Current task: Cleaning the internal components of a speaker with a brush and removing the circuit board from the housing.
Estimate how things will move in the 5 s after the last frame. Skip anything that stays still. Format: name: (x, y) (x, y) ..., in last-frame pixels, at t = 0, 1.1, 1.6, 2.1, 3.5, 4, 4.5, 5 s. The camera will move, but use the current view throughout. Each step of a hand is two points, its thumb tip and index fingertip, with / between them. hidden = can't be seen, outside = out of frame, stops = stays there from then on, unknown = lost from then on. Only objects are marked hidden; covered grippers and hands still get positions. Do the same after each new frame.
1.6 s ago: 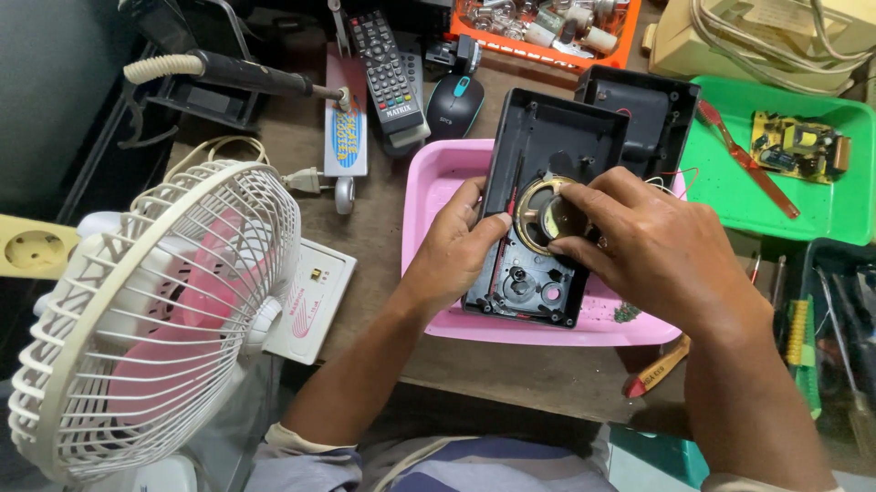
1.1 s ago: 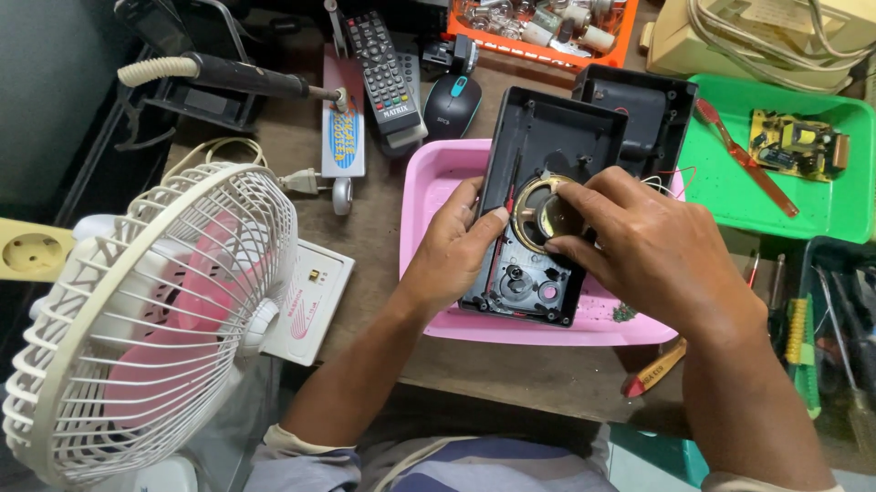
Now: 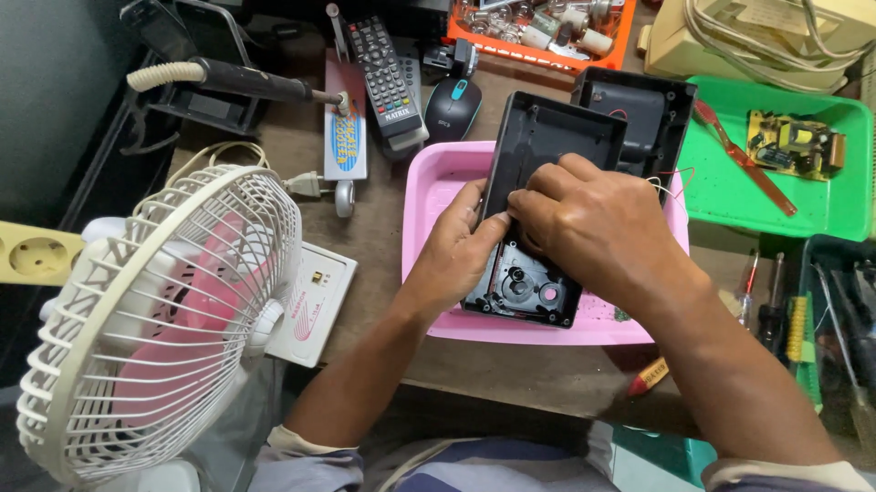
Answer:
black housing panel with round speaker: (543, 209) (544, 205) (545, 208) (544, 207) (544, 204) (544, 204) (543, 204) (502, 211)
left hand: (506, 212)/(518, 184) (505, 212)/(518, 182) (504, 212)/(519, 185) (504, 210)/(520, 183) (499, 211)/(517, 181) (499, 212)/(516, 179) (498, 211)/(514, 179) (471, 202)/(469, 191)
right hand: (524, 214)/(530, 213) (525, 192)/(521, 190) (517, 198)/(519, 193) (514, 202)/(515, 194) (514, 205)/(516, 199) (512, 203)/(516, 200) (560, 192)/(552, 175) (673, 265)/(659, 257)

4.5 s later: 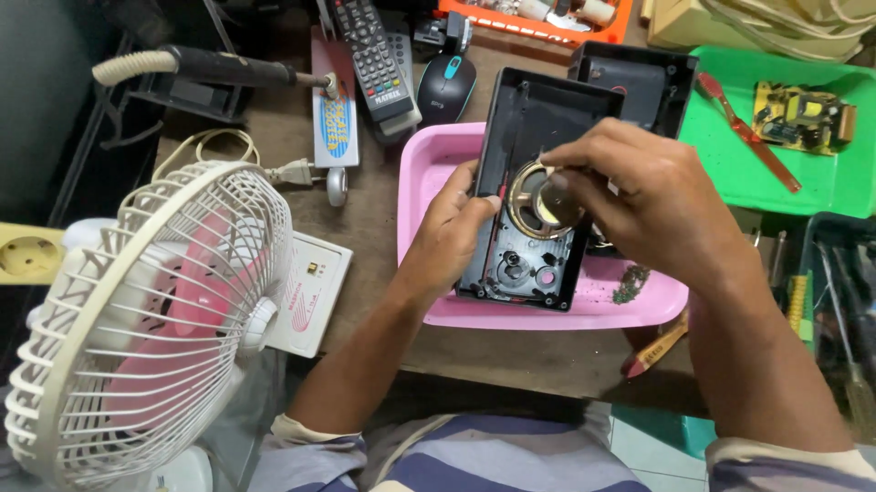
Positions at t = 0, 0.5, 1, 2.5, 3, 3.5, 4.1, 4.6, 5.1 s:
black housing panel with round speaker: (539, 189) (490, 206) (468, 216) (485, 217) (485, 218) (479, 209) (475, 209) (472, 204) (474, 199)
brown circuit board with wires: hidden (614, 187) (607, 192) (594, 204) (617, 189) (608, 192) (609, 189) (625, 182) (635, 184)
left hand: (493, 198)/(510, 163) (465, 189)/(464, 176) (447, 204)/(445, 188) (455, 206)/(449, 176) (459, 208)/(451, 171) (453, 204)/(437, 164) (453, 205)/(441, 168) (443, 204)/(422, 163) (447, 196)/(425, 156)
right hand: (557, 178)/(548, 160) (672, 249)/(659, 240) (650, 198)/(644, 167) (646, 203)/(603, 157) (641, 219)/(623, 147) (633, 219)/(616, 152) (637, 217)/(615, 148) (647, 216)/(633, 139) (660, 222)/(641, 136)

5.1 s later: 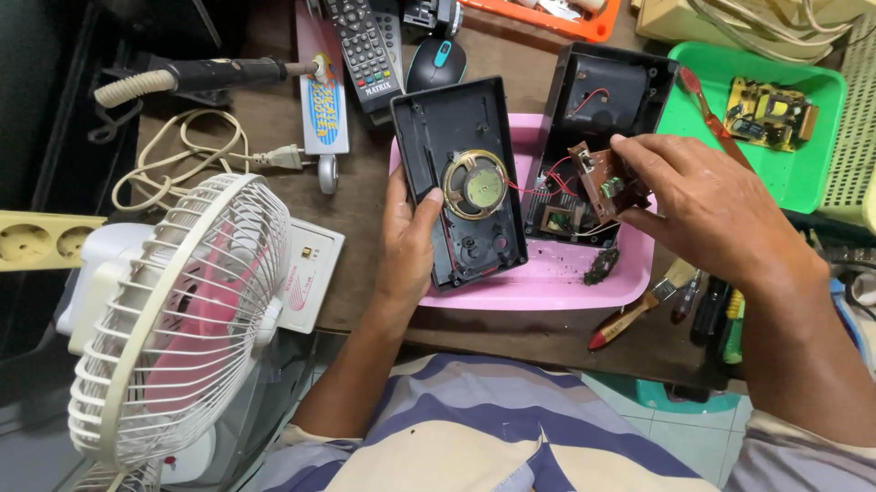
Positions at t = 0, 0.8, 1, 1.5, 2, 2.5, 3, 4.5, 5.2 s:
left hand: (435, 190)/(415, 147) (434, 206)/(412, 160) (541, 236)/(542, 227) (579, 219)/(558, 227) (582, 220)/(562, 223) (576, 227)/(569, 217) (577, 225)/(574, 215) (576, 220)/(566, 216) (569, 228)/(572, 216)
right hand: (628, 219)/(617, 140) (616, 219)/(614, 149) (618, 221)/(617, 146) (616, 224)/(619, 143) (623, 221)/(625, 142) (618, 228)/(631, 143) (616, 232)/(630, 149) stops

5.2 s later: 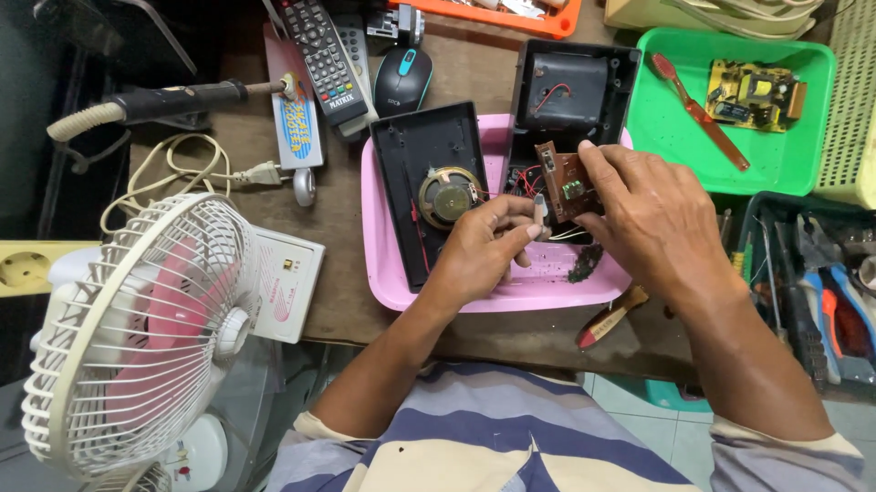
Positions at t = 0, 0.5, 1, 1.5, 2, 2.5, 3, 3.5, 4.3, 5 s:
left hand: (537, 227)/(542, 215) (553, 215)/(550, 210) (549, 206)/(546, 209) (549, 208)/(543, 208) (547, 205)/(541, 202) (542, 208)/(539, 198) (542, 209)/(542, 194) (549, 219)/(537, 195) (542, 203)/(527, 161) (543, 190)/(535, 179)
right hand: (585, 223)/(587, 146) (582, 225)/(584, 149) (581, 226)/(584, 149) (576, 224)/(581, 149) (572, 226)/(577, 154) (569, 230)/(579, 154) (569, 233)/(578, 156) (570, 228)/(587, 155) (569, 230)/(574, 154) (555, 231)/(559, 151)

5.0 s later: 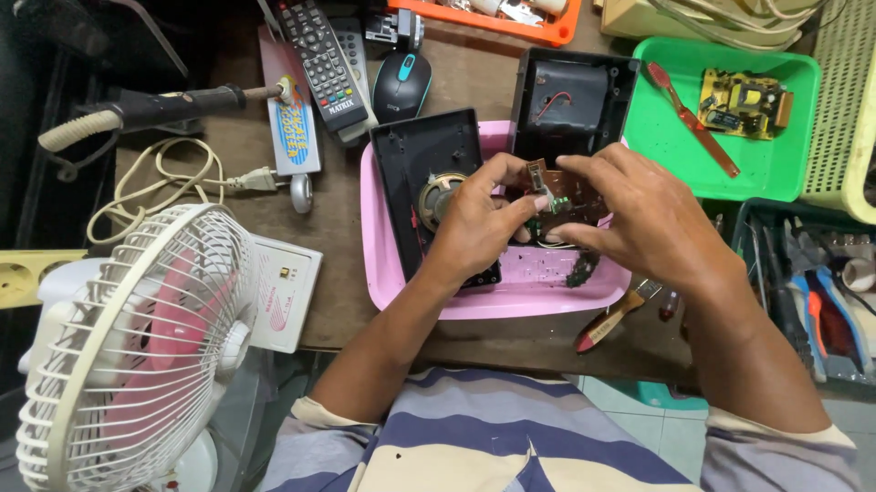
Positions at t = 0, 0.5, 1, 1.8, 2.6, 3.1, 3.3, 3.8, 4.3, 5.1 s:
black housing panel with round speaker: (434, 200) (434, 200) (433, 203) (432, 205) (434, 204) (445, 209) (448, 211) (436, 204) (439, 178) (455, 185)
brown circuit board with wires: (565, 198) (589, 195) (596, 191) (566, 205) (549, 226) (555, 224) (557, 229) (562, 227) (563, 240) (500, 243)
left hand: (545, 198)/(537, 187) (506, 201)/(503, 167) (431, 227)/(417, 198) (415, 244)/(396, 212) (418, 249)/(395, 205) (415, 249)/(379, 199) (426, 231)/(399, 201) (396, 219)/(394, 202) (406, 205)/(399, 185) (423, 206)/(420, 190)
right hand: (556, 239)/(560, 160) (569, 216)/(588, 183) (580, 210)/(589, 182) (551, 225)/(564, 197) (529, 250)/(534, 207) (542, 246)/(546, 212) (539, 251)/(543, 214) (551, 248)/(550, 217) (547, 252)/(555, 228) (491, 243)/(484, 214)

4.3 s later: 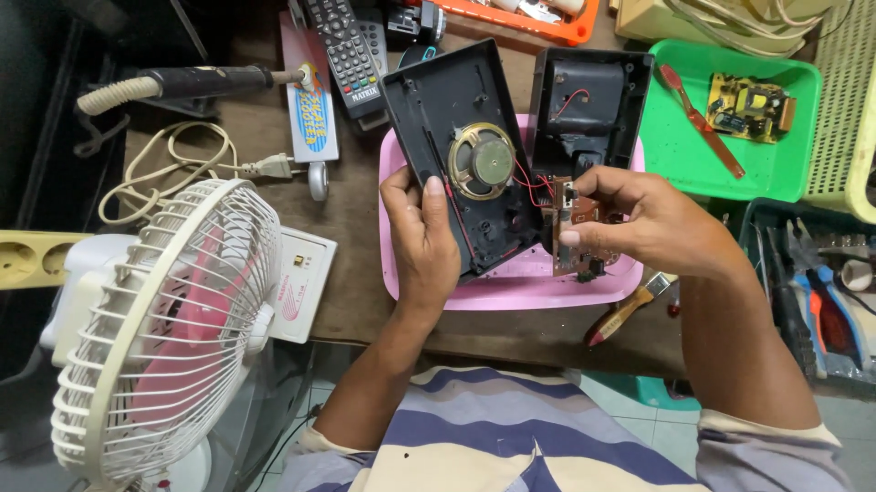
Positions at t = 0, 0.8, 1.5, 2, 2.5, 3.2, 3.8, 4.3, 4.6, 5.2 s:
black housing panel with round speaker: (463, 161) (480, 169) (483, 172) (480, 159) (484, 159) (482, 126) (479, 137) (482, 137) (480, 137) (481, 145)
brown circuit board with wires: (583, 227) (520, 228) (519, 231) (520, 219) (519, 217) (523, 184) (516, 196) stops
left hand: (431, 186)/(422, 168) (449, 188)/(444, 172) (450, 188)/(451, 175) (444, 179)/(448, 163) (452, 165)/(457, 154) (465, 132)/(467, 97) (456, 143)/(461, 109) (459, 147)/(465, 116) (459, 147)/(466, 115) (468, 153)/(465, 118)
right hand: (567, 238)/(574, 215) (512, 228)/(505, 200) (513, 227)/(519, 195) (526, 273)/(542, 198) (525, 272)/(532, 191) (538, 229)/(534, 156) (533, 238)/(510, 179) stops

